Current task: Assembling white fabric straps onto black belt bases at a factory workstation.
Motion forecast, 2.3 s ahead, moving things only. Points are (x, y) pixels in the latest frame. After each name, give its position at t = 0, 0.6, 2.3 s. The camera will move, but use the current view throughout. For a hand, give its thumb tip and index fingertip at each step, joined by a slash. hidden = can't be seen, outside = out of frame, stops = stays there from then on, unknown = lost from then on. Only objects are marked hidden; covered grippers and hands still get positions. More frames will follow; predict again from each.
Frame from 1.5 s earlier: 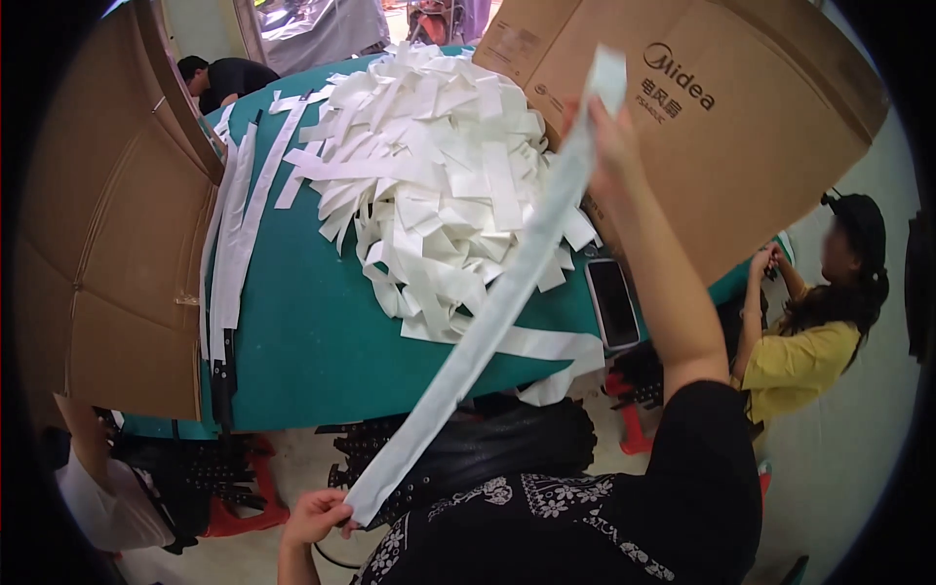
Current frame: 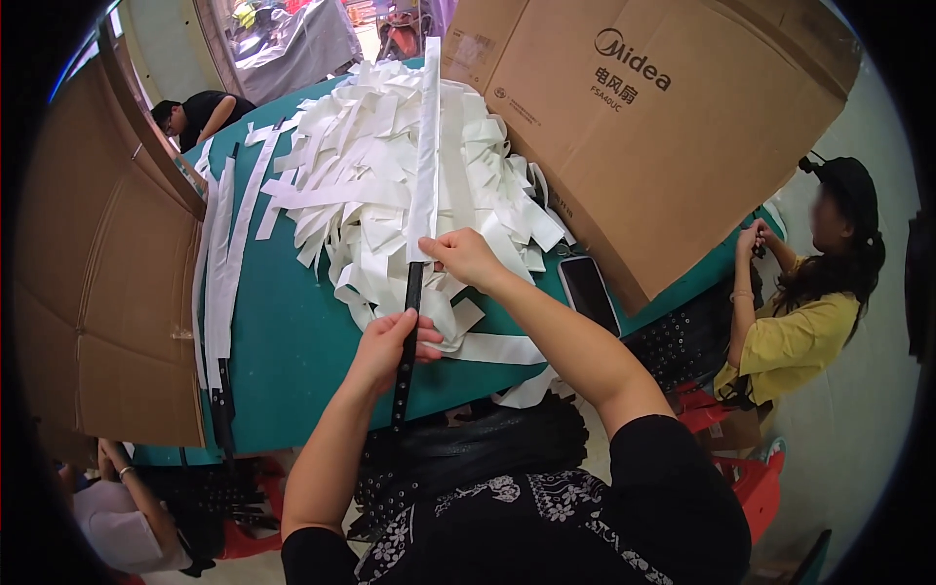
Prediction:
white fabric sleeve: (426, 154) (429, 155) (416, 264)
left hand: (411, 310)/(427, 324) (418, 294)/(433, 308) (364, 405)/(375, 411)
right hand: (421, 243)/(432, 264) (423, 240)/(435, 263) (440, 141)/(425, 149)

